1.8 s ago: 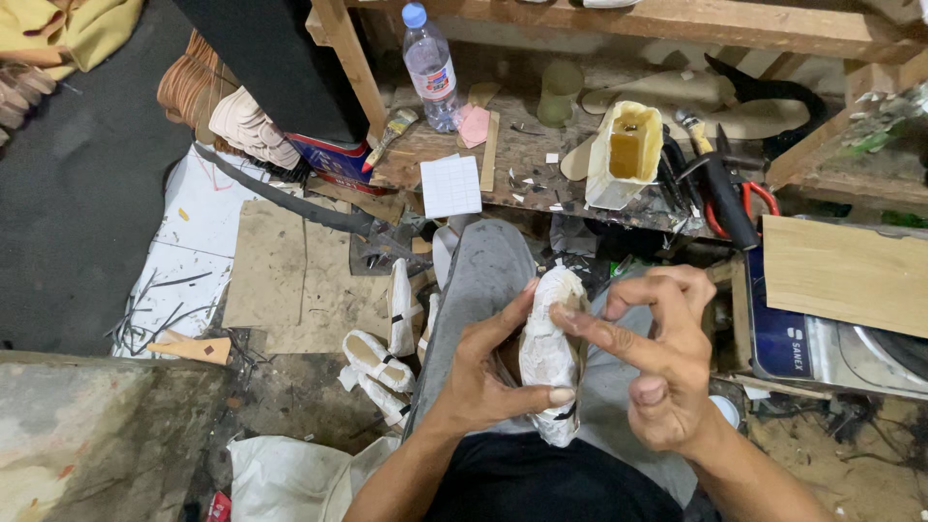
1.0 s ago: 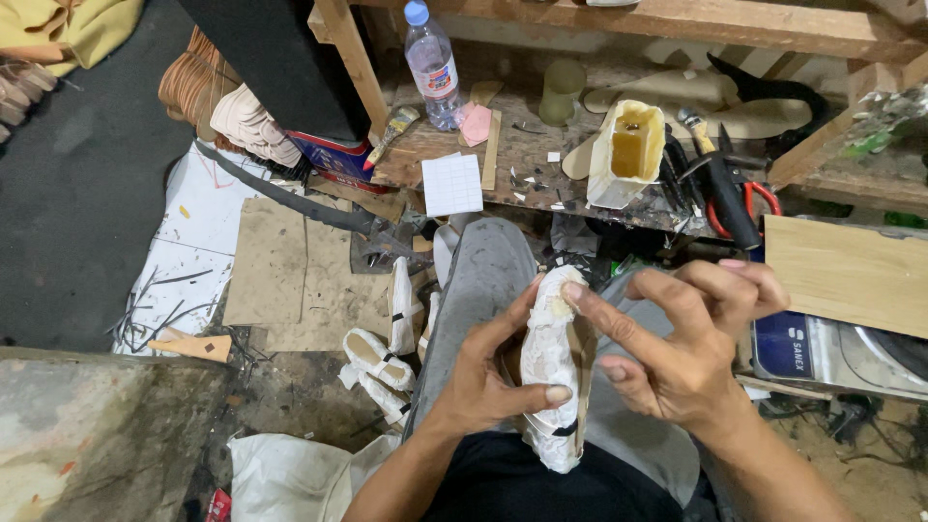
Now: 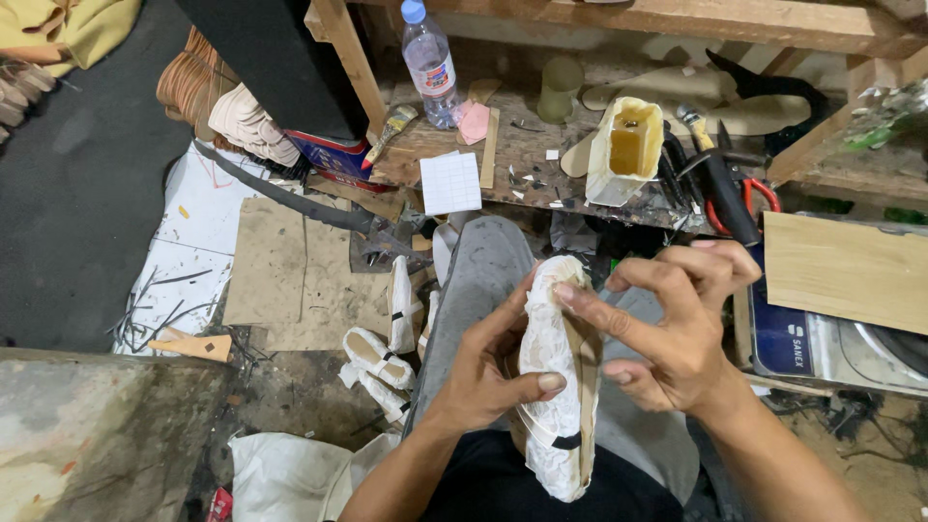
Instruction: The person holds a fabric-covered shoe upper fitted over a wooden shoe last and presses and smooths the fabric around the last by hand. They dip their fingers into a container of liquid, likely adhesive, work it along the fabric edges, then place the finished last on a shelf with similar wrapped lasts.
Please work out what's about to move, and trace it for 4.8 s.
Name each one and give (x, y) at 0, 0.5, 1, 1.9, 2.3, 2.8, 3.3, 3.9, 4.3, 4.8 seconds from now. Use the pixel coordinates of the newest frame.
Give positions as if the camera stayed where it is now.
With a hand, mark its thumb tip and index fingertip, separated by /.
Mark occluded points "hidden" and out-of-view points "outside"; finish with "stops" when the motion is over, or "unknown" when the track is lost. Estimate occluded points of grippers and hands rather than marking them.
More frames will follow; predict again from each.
shoe last wrapped in white fabric: (558, 377) (556, 379) (557, 381) (556, 386) (554, 386) (555, 385) (554, 380) (547, 369) (525, 357) (501, 361)
left hand: (557, 382)/(540, 272) (548, 372)/(534, 270) (552, 370)/(530, 269) (542, 364)/(537, 278) (558, 380)/(544, 272) (563, 385)/(547, 274) (559, 379)/(542, 270) (518, 373)/(536, 278) (474, 369)/(528, 283) (445, 357)/(518, 258)
right hand: (607, 374)/(573, 297) (589, 385)/(562, 312) (575, 375)/(559, 303) (588, 400)/(560, 343) (587, 350)/(573, 303) (590, 345)/(578, 300) (591, 359)/(576, 317) (590, 374)/(574, 314) (653, 435)/(627, 370) (722, 421)/(727, 334)

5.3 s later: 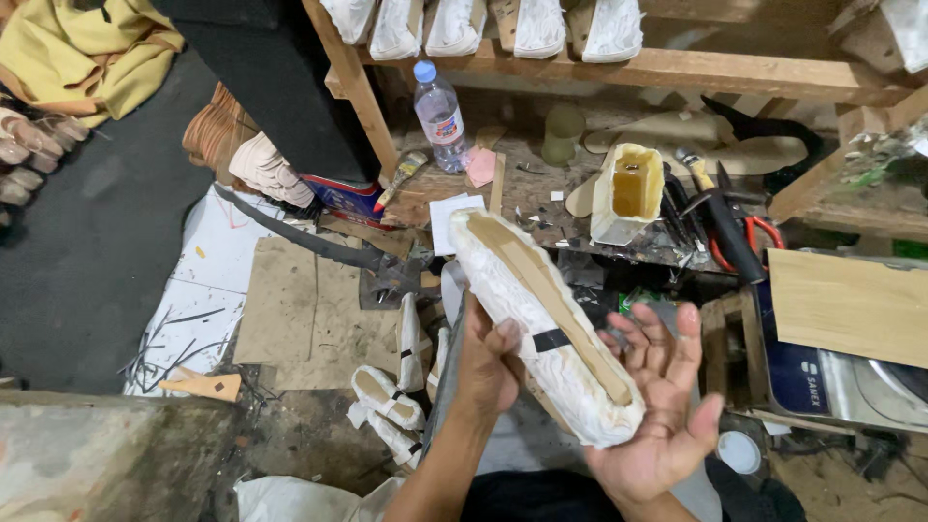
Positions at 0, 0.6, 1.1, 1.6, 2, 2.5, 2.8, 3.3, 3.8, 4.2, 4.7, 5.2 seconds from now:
shoe last wrapped in white fabric: (542, 328) (506, 342) (513, 332) (529, 341) (535, 350) (532, 339) (534, 326) (508, 382) (516, 387) (537, 399) (539, 406) (541, 410)
left hand: (512, 327)/(491, 267) (507, 357)/(468, 279) (526, 370)/(495, 301) (538, 391)/(514, 319) (543, 401)/(519, 327) (545, 395)/(523, 332) (539, 392)/(530, 335) (474, 391)/(476, 311) (485, 359)/(495, 305) (513, 387)/(518, 316) (515, 398)/(521, 325) (515, 398)/(525, 325)
right hand: (723, 404)/(685, 307) (622, 195)/(629, 199) (605, 205)/(621, 201) (635, 346)/(573, 260) (639, 357)/(570, 268) (681, 308)/(601, 258) (685, 313)/(633, 242) (599, 197)/(625, 196) (698, 261)/(625, 251) (648, 391)/(568, 310) (613, 402)/(571, 314) (608, 426)/(570, 338)

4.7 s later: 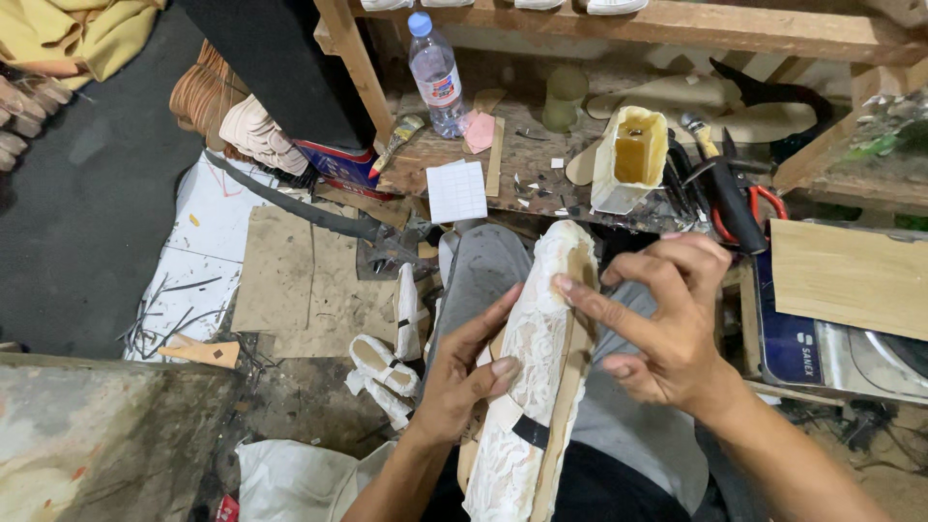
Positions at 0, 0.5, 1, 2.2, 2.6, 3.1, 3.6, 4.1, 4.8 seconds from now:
shoe last wrapped in white fabric: (534, 373) (535, 377) (533, 379) (529, 381) (528, 379) (524, 376) (515, 353) (495, 344) (532, 345)
left hand: (510, 365)/(517, 293) (510, 365)/(522, 293) (501, 357)/(524, 297) (505, 368)/(522, 297) (503, 366)/(522, 297) (501, 363)/(519, 299) (516, 357)/(496, 283) (449, 334)/(483, 293) (499, 330)/(509, 281)
right hand: (607, 368)/(568, 281) (601, 391)/(566, 305) (587, 405)/(562, 330) (589, 359)/(560, 317) (580, 354)/(552, 316) (577, 347)/(553, 308) (711, 196)/(670, 182) (608, 175)/(636, 166) (647, 353)/(556, 293)

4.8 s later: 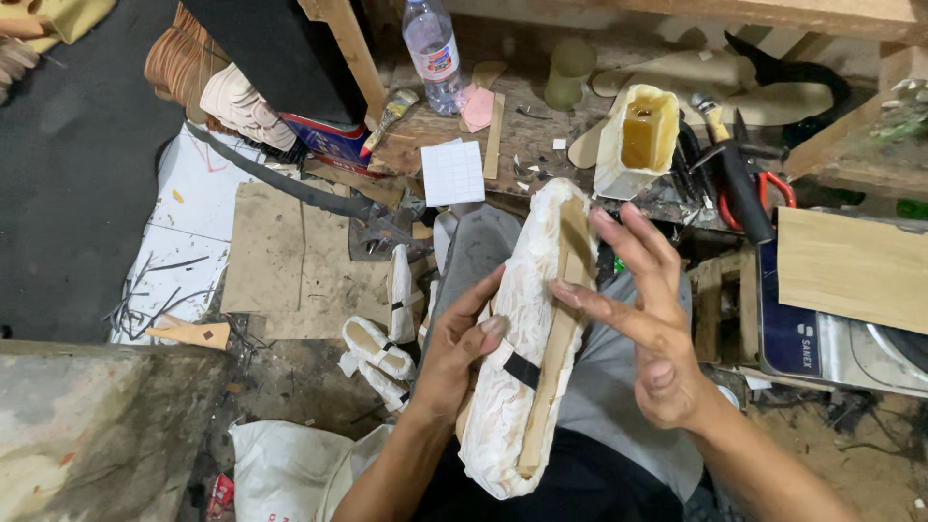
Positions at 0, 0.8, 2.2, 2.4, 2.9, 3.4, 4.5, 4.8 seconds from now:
shoe last wrapped in white fabric: (531, 338) (532, 354) (533, 347) (533, 345) (528, 330) (499, 302) (530, 301) (533, 304)
left hand: (497, 323)/(508, 270) (501, 334)/(515, 282) (495, 337)/(513, 275) (499, 336)/(513, 275) (494, 310)/(507, 275) (447, 308)/(487, 283) (494, 323)/(501, 257) (496, 326)/(504, 258)
right hand: (656, 362)/(558, 289) (611, 385)/(567, 298) (582, 413)/(557, 355) (575, 423)/(552, 360) (594, 382)/(564, 355) (611, 145)/(633, 144) (565, 372)/(551, 291) (567, 391)/(545, 319)

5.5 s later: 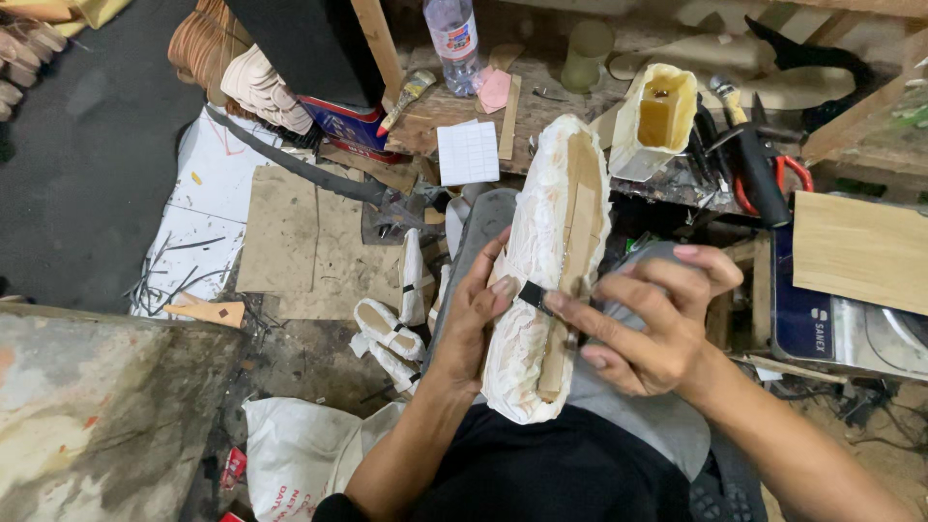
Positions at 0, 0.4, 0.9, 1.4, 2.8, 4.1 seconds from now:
shoe last wrapped in white fabric: (547, 270) (547, 266) (548, 274) (554, 288) (551, 315) (507, 268)
left hand: (511, 286)/(520, 230) (511, 284)/(518, 229) (514, 295)/(518, 235) (515, 301)/(534, 247) (511, 328)/(537, 262) (501, 289)/(478, 233)
right hand: (579, 354)/(556, 298) (570, 378)/(554, 330) (581, 363)/(557, 322) (583, 334)/(566, 293) (618, 276)/(596, 242) (629, 128)/(666, 141)

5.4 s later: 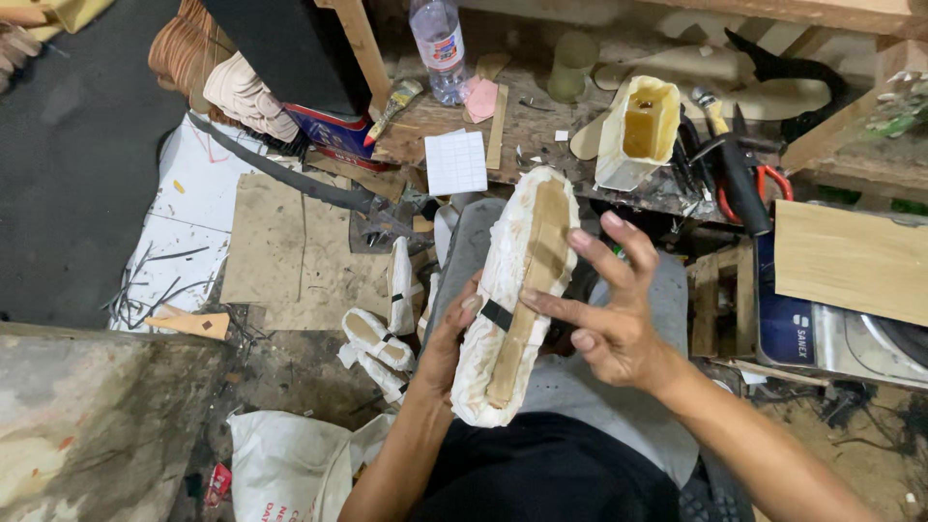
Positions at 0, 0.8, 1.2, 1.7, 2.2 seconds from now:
shoe last wrapped in white fabric: (515, 296) (502, 277) (503, 240) (526, 211) (559, 190)
left hand: (470, 308)/(505, 267) (463, 283)/(491, 248) (455, 257)/(487, 203) (466, 228)/(507, 196) (547, 232)/(514, 174)
right hand: (579, 313)/(534, 279) (643, 258)/(597, 246) (659, 272)/(670, 215) (640, 292)/(673, 228) (579, 299)/(671, 242)

